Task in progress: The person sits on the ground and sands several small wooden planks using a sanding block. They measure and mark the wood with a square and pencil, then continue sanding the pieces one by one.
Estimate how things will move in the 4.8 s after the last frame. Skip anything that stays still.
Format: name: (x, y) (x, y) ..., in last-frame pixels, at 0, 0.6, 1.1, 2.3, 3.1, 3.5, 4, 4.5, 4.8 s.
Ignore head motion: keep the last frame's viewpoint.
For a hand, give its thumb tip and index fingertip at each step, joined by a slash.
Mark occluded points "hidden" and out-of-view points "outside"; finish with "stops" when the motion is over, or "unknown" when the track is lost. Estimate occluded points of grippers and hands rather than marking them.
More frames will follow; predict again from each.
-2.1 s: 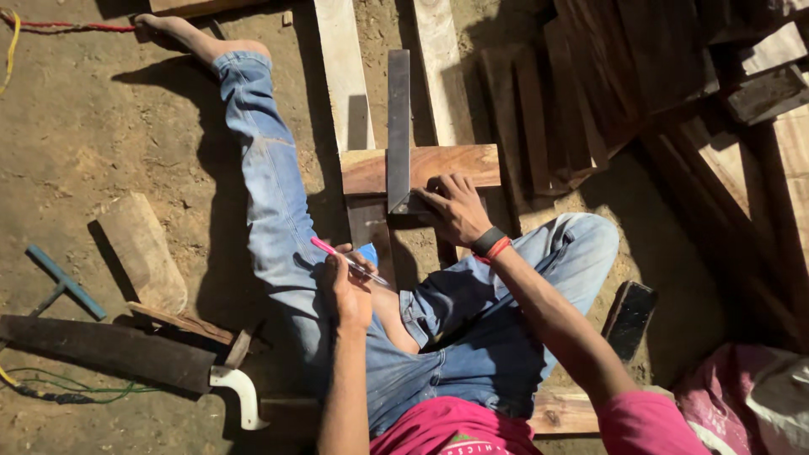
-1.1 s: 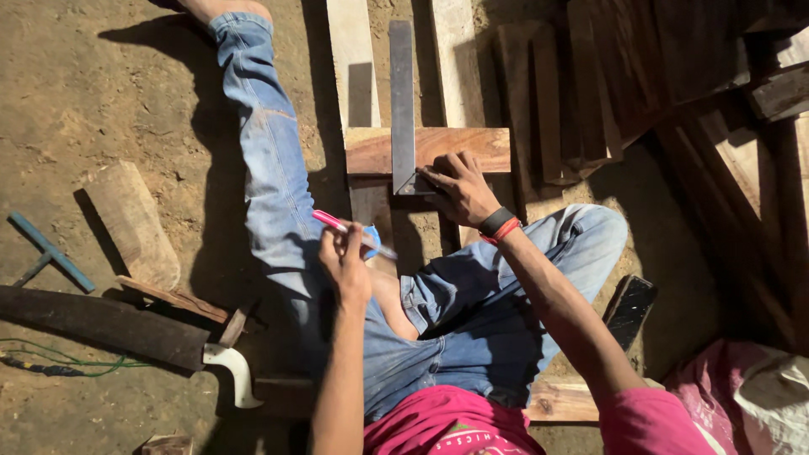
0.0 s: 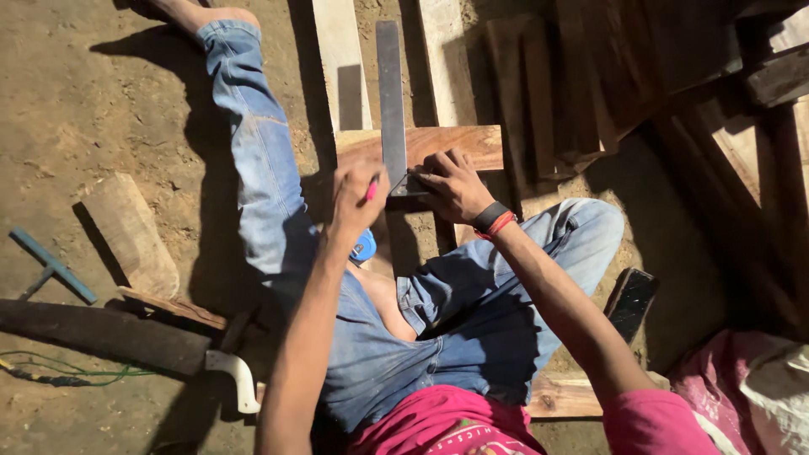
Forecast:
metal try square: (393, 126) (391, 125) (448, 193) (422, 133) (422, 131) (423, 128) (424, 125) stops
pink pen: (374, 186) (369, 169) (418, 270) (501, 209) (498, 208) (513, 209) (459, 146) (471, 175) (458, 135)
left hand: (383, 172)/(382, 170) (383, 160)/(381, 153) (435, 269)/(427, 233) (401, 207)/(410, 177) (402, 206)/(411, 175) stops
right hand: (424, 196)/(411, 170) (423, 199)/(411, 173) (440, 259)/(443, 221) (493, 215)/(482, 209) (489, 215)/(478, 210) (485, 202)/(483, 192) (446, 139)/(447, 127) (459, 178)/(455, 165) (445, 135)/(449, 124)

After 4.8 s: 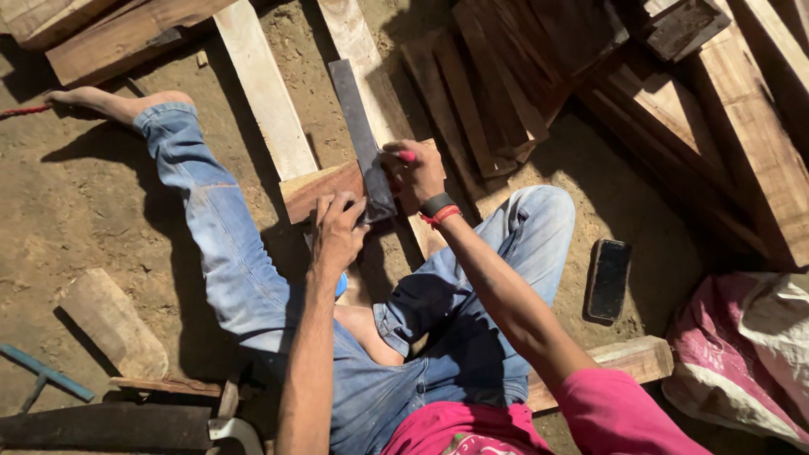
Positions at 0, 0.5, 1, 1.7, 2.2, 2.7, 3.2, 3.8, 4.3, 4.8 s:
metal try square: (364, 149) (365, 150) (364, 149) (254, 213) (246, 227) (253, 206) (372, 151) stops
pink pen: (399, 154) (415, 156) (397, 134) (342, 170) (263, 165) (435, 144) (495, 182) (486, 182) (490, 179) (427, 155)
short reddish grained wooden plank: (354, 182) (354, 182) (354, 182) (366, 181) (376, 179) (361, 178) stops
left hand: (364, 228)/(367, 201) (365, 228)/(367, 201) (361, 227)/(363, 208) (327, 262)/(301, 246) (304, 261)/(271, 254) (320, 259)/(293, 242) (367, 229)/(369, 197) stops
right hand: (387, 157)/(388, 146) (395, 174)/(407, 171) (387, 146)/(388, 149) (369, 200)/(352, 159) (308, 196)/(263, 125) (435, 176)/(421, 129) (469, 183)/(470, 167) (464, 182)/(462, 176) (471, 186)/(465, 173) (409, 154)/(411, 141)

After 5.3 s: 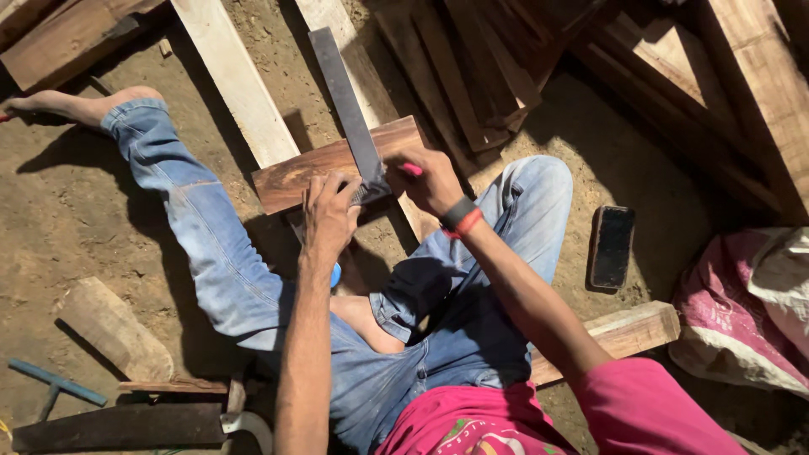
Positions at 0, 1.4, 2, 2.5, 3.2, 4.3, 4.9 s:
metal try square: (355, 130) (354, 130) (339, 176) (327, 211) (329, 123) (331, 137) (328, 137)
pink pen: (406, 168) (417, 174) (341, 241) (319, 249) (293, 259) (290, 247) (319, 178)
left hand: (358, 209)/(360, 181) (362, 208)/(361, 178) (372, 271)/(347, 251) (302, 228)/(313, 220) (273, 254)/(296, 245) (289, 237)/(309, 228) (328, 169)/(323, 162)
right hand: (393, 174)/(387, 159) (403, 185)/(406, 181) (360, 284)/(346, 249) (359, 278)/(352, 251) (369, 189)/(361, 162) (380, 195)/(361, 170) (376, 198)/(358, 174)

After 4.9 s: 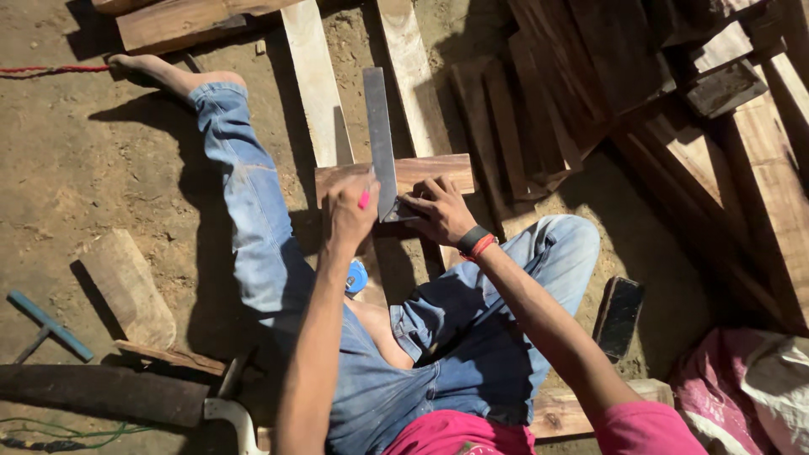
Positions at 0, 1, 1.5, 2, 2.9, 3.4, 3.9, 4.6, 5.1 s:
metal try square: (382, 158) (381, 157) (487, 169) (490, 164) (489, 167) (487, 167) (484, 156) (474, 171) (474, 171)
pink pen: (367, 191) (349, 150) (346, 173) (355, 169) (362, 182) (351, 198) (347, 246) (351, 279) (350, 245)
short reddish grained wooden plank: (397, 179) (397, 179) (395, 182) (392, 183) (392, 183) (392, 184) (394, 219) (399, 229) (394, 233)
left hand: (377, 185)/(374, 178) (361, 143)/(358, 132) (362, 211)/(350, 158) (369, 165)/(369, 164) (392, 177)/(389, 177) (374, 190)/(370, 167) (388, 239)/(373, 237) (360, 248)/(357, 236) (374, 219)/(373, 216)
right hand: (409, 223)/(400, 197) (409, 226)/(401, 197) (471, 232)/(480, 211) (470, 236)/(481, 210) (467, 240)/(479, 212) (468, 238)/(477, 212) (469, 224)/(478, 198) (417, 245)/(406, 242) (411, 250)/(405, 245)

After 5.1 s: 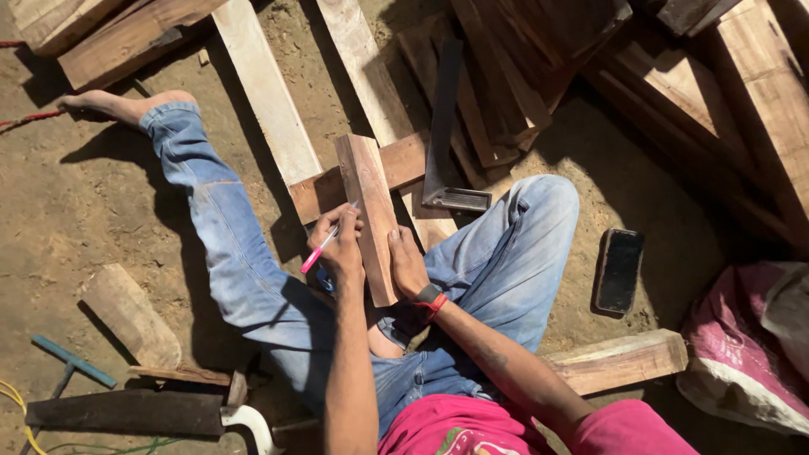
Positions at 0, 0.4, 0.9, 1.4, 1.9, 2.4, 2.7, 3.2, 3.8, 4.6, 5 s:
pink pen: (327, 240) (327, 251) (307, 290) (304, 264) (293, 242) (296, 239) stops
short reddish grained wooden plank: (372, 220) (372, 218) (367, 220) (361, 220) (403, 199) (413, 195) (432, 227) (396, 240) (368, 242) stops
wooden marking gauge: (209, 377) (209, 377) (209, 377) (209, 377) (209, 377) (209, 377) (205, 378) (222, 373) (315, 293) (332, 306) (321, 264)
left hand: (348, 210)/(348, 206) (351, 223)/(351, 220) (324, 264)/(317, 256) (322, 251)/(316, 247) (309, 255)/(281, 247) (238, 368)/(220, 374) (254, 366)/(220, 373) (247, 363)/(229, 358) (362, 297)/(338, 284) (386, 304)/(352, 279) (379, 265)/(349, 241)
right hand: (394, 233)/(390, 229) (395, 232)/(391, 228) (405, 223)/(373, 233) (388, 232)/(375, 235) (415, 226)/(378, 228) (425, 225)/(395, 229) (432, 255)/(415, 260) (410, 269)/(392, 278) (383, 239)/(358, 268) (386, 261)/(362, 266) (385, 254)/(361, 258)

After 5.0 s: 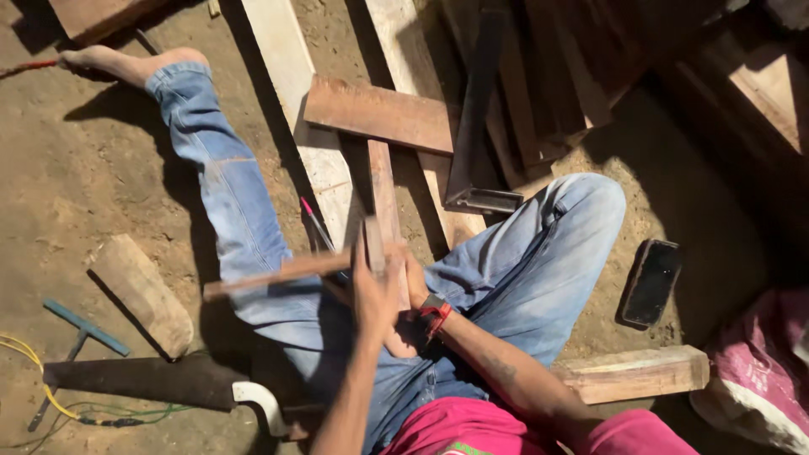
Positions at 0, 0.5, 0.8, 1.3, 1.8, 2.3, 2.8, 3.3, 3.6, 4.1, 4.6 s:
short reddish grained wooden plank: (387, 221) (392, 222) (389, 220) (389, 219) (373, 237) (371, 261) (372, 265) (364, 248) (368, 251) (367, 246) (355, 243)
wooden marking gauge: (341, 262) (345, 219) (340, 205) (349, 308) (294, 286) (297, 262) (296, 264) (274, 189) (277, 188) (276, 180) (263, 247)
left hand: (399, 257)/(368, 228) (400, 217)/(360, 184) (392, 201)/(356, 168) (406, 300)/(371, 268) (358, 259)/(326, 244) (356, 233)/(321, 218) (355, 232)/(321, 218) (330, 160)/(294, 151) (336, 167)/(288, 154) (332, 155)/(291, 144) (313, 211)/(281, 201)
right hand: (402, 237)/(376, 239) (399, 227)/(377, 226) (397, 223)/(371, 226) (388, 236)/(379, 233) (386, 251)/(361, 252) (386, 273)/(364, 278) (384, 275)/(363, 279) (374, 256)/(356, 269) (378, 258)/(355, 268) (380, 257)/(357, 271) (377, 242)/(358, 255)

